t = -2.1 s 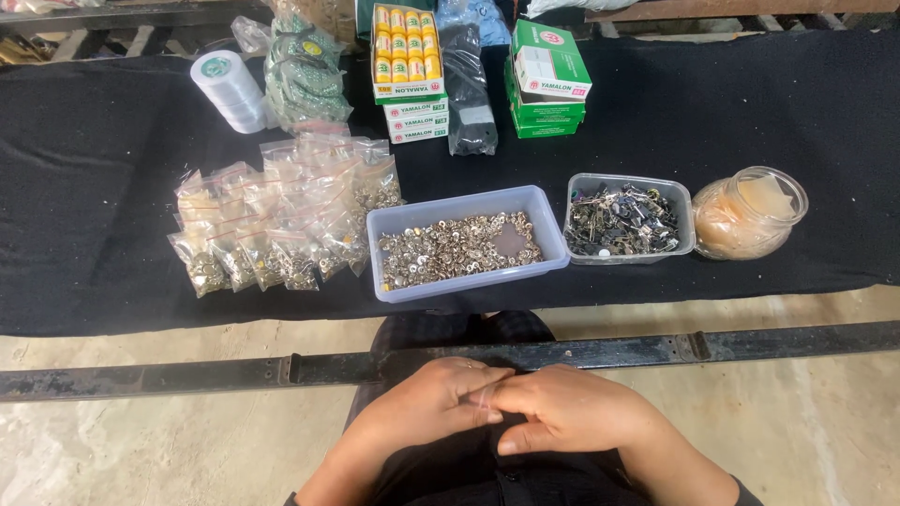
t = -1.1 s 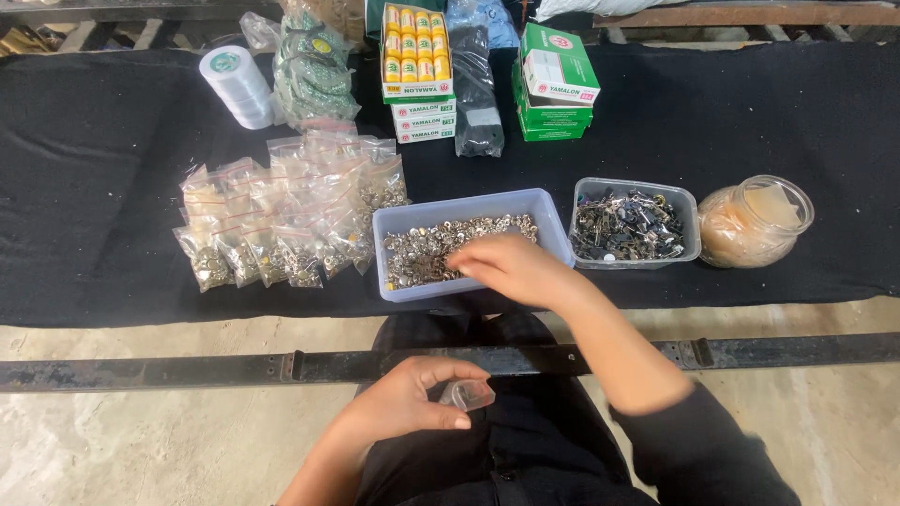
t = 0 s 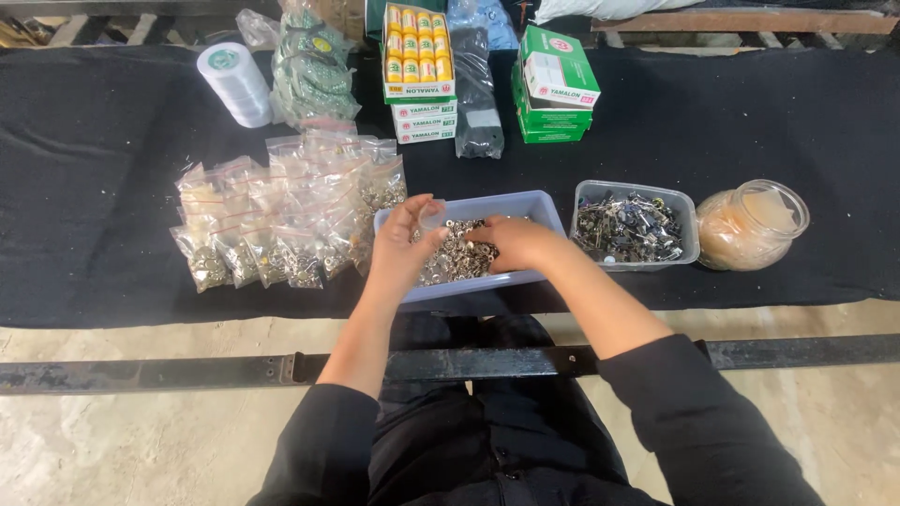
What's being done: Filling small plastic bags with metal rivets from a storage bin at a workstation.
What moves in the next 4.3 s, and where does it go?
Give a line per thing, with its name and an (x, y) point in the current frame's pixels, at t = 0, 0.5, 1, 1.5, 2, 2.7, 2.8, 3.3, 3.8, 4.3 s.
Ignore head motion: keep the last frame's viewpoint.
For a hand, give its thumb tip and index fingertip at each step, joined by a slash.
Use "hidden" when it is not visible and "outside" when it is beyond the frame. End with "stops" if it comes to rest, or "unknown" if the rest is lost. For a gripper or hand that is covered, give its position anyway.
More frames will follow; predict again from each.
small clear zip bag: (427, 221) (432, 235) (442, 241) stops
handful of metal rivets: hidden (495, 234) (493, 229) (487, 233) (468, 229) (468, 228) (468, 227) (463, 228) (457, 231) hidden
left hand: (449, 233)/(429, 197) (456, 248)/(440, 213) (461, 257)/(450, 220) (462, 259)/(450, 224) (462, 262)/(450, 229) (465, 259)/(450, 233) (465, 256)/(450, 234) (463, 252)/(447, 241) (461, 254)/(445, 237) (465, 247)/(446, 237)
right hand: (493, 275)/(468, 240) (496, 245)/(486, 236) (492, 231)/(488, 217) (487, 217)/(487, 214) (471, 226)/(464, 214) (465, 237)/(448, 228) (465, 234)/(448, 228) (466, 236)/(446, 229) (460, 237)/(443, 234) (458, 230)/(433, 229)

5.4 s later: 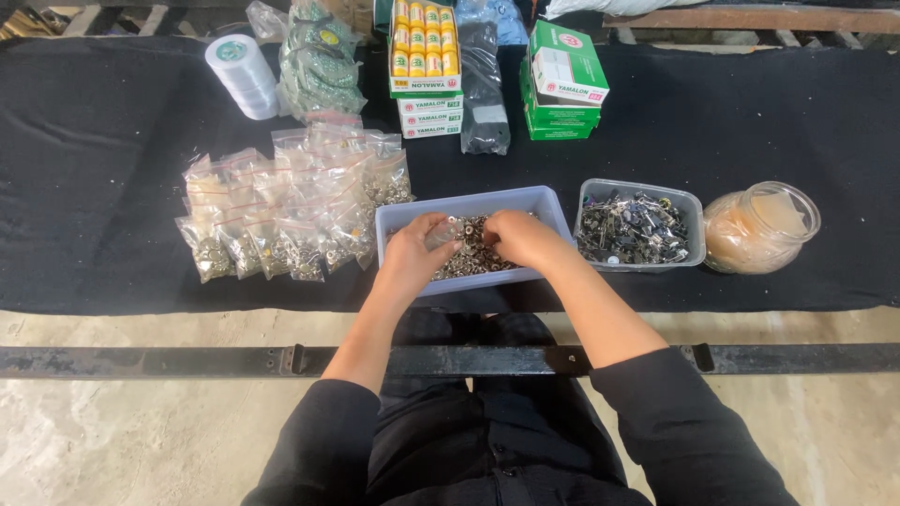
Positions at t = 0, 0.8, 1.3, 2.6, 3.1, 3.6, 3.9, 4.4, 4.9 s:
pinch of metal rivets: (489, 239) (464, 221) (455, 225) hidden hidden hidden hidden hidden hidden
left hand: (462, 249)/(449, 220) (462, 254)/(451, 230) (463, 253)/(450, 228) (394, 213)/(406, 194) (449, 234)/(446, 208) (465, 251)/(461, 222) (466, 252)/(462, 224) (453, 248)/(447, 207) (472, 263)/(475, 244)
right hand: (500, 246)/(487, 239) (462, 232)/(451, 229) (457, 228)/(445, 227) (497, 258)/(491, 250) (496, 234)/(491, 230) (470, 229)/(464, 228) (466, 228)/(458, 228) (474, 242)/(465, 244) (458, 226)/(460, 225)

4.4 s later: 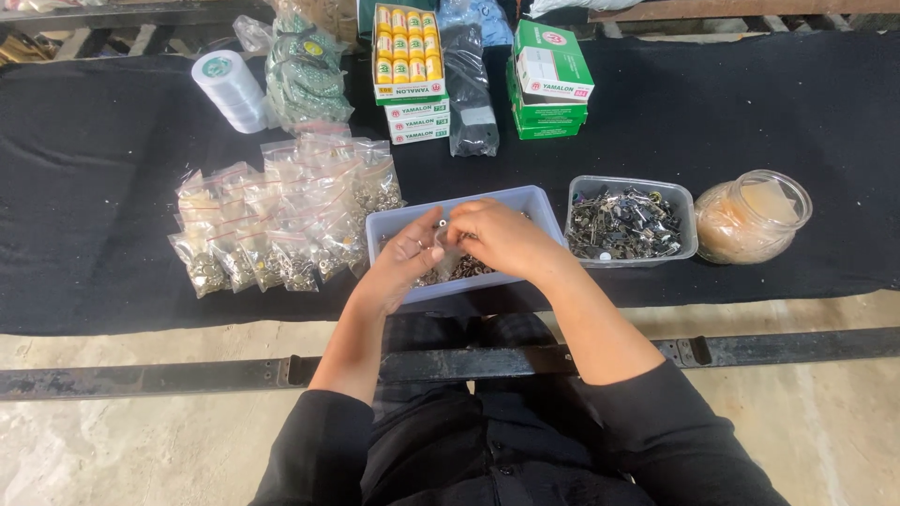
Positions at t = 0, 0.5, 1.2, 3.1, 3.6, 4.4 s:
small clear zip bag: (443, 253) (442, 244) (210, 254) (186, 242) stops
small tinted zip bag: hidden hidden hidden hidden (806, 196) (643, 178)
left hand: (443, 252)/(436, 212) (463, 267)/(465, 247) (224, 263)/(229, 248) (126, 259)/(121, 243) (380, 310)/(329, 275) (490, 312)/(509, 260)
right hand: (463, 245)/(454, 248) (446, 231)/(448, 230) (599, 313)/(587, 297) (601, 349)/(589, 341) (808, 197)/(809, 193) (667, 248)/(662, 235)

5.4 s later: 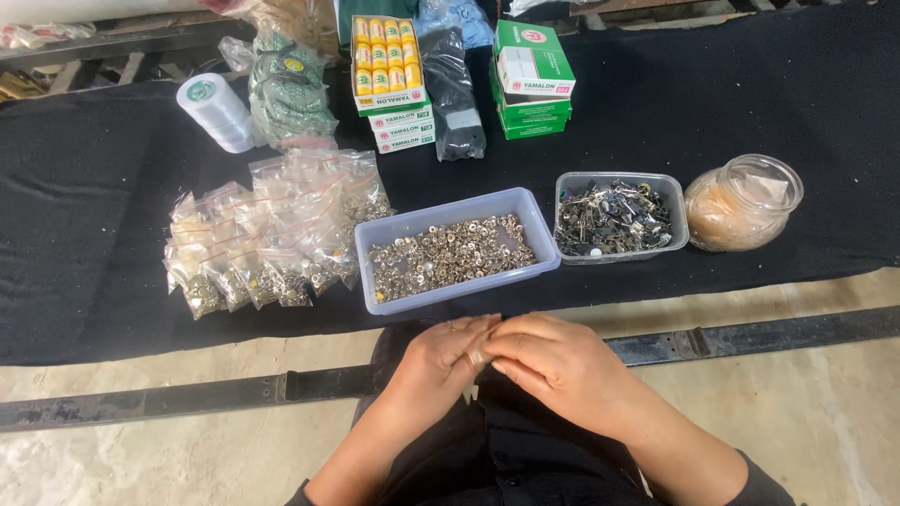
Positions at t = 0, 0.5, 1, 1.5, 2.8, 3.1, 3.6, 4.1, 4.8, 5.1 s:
small tinted zip bag: (475, 361) (472, 396) (470, 414) (456, 404) (407, 408) (361, 334) (402, 225) (413, 233) (425, 238) (422, 237)
handful of metal rivets: hidden hidden hidden hidden hidden hidden hidden (465, 240) (458, 221) (443, 221)
left hand: (495, 353)/(506, 329) (492, 418)/(504, 371) (484, 446)/(495, 414) (459, 430)/(476, 385) (412, 430)/(425, 389) (374, 353)/(382, 309) (420, 235)/(401, 203) (429, 248)/(412, 212) (438, 257)/(427, 223) (438, 256)/(425, 222)
right hand: (496, 367)/(485, 352) (494, 443)/(473, 409) (480, 459)/(504, 444) (429, 262)/(420, 262) (413, 292)/(415, 287) (452, 251)/(447, 245) (452, 280)/(429, 254) (469, 252)/(456, 249) (455, 226)/(449, 211) (440, 228)/(432, 215)

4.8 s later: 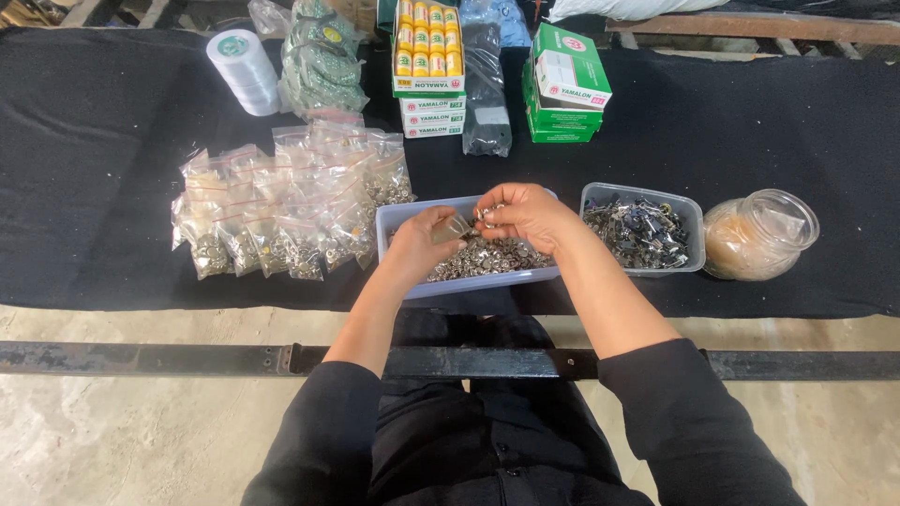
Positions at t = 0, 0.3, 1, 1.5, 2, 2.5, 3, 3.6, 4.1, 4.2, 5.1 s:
handful of metal rivets: (488, 216) (474, 214) (477, 214) (476, 214) (472, 211) (470, 211) (470, 209) (460, 212) hidden hidden hidden
right hand: (484, 221)/(479, 206) (470, 221)/(463, 207) (473, 221)/(463, 211) (473, 223)/(463, 214) (470, 221)/(459, 214) (468, 221)/(454, 214) (462, 218)/(449, 218) (458, 222)/(450, 227) (457, 218)/(445, 227) (457, 219)/(444, 228) (488, 248)/(478, 242)

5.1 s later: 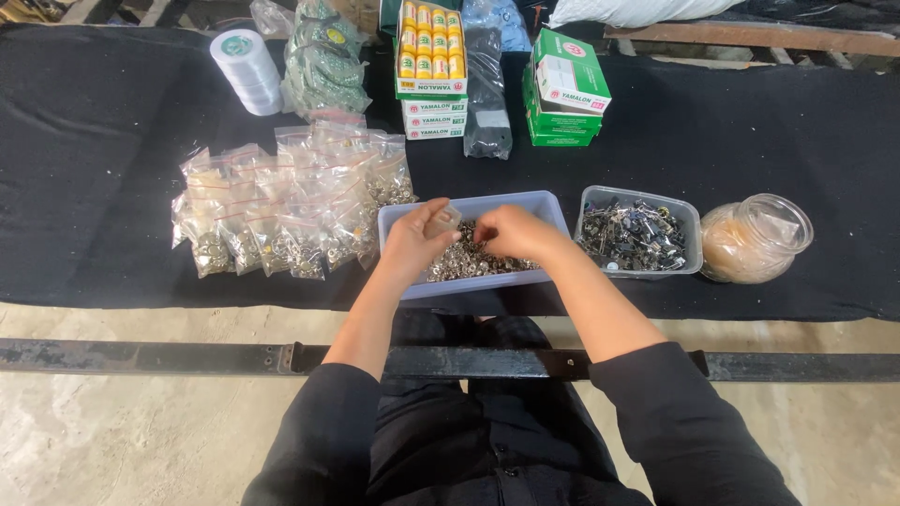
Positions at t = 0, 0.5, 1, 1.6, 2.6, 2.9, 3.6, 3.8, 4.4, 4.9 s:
small tinted zip bag: (443, 224) (445, 228) (445, 228) (447, 229) (453, 227) (453, 231) (394, 166) (399, 181) (414, 176) (414, 176)
pinch of metal rivets: (485, 236) (459, 212) (457, 213) hidden hidden hidden hidden hidden hidden hidden
left hand: (460, 238)/(449, 203) (463, 246)/(458, 212) (464, 246)/(459, 217) (463, 247)/(453, 200) (469, 249)/(466, 239) (473, 246)/(478, 229) (397, 161)/(402, 155) (386, 190)/(395, 167) (447, 217)/(425, 166) (470, 252)/(448, 200)
right hand: (488, 250)/(479, 244) (463, 217)/(450, 205) (461, 215)/(447, 211) (478, 225)/(459, 228) (460, 212)/(464, 214) (466, 224)/(464, 229) (540, 254)/(527, 240) (538, 263)/(528, 249) (640, 246)/(642, 242) (760, 222)/(758, 224)

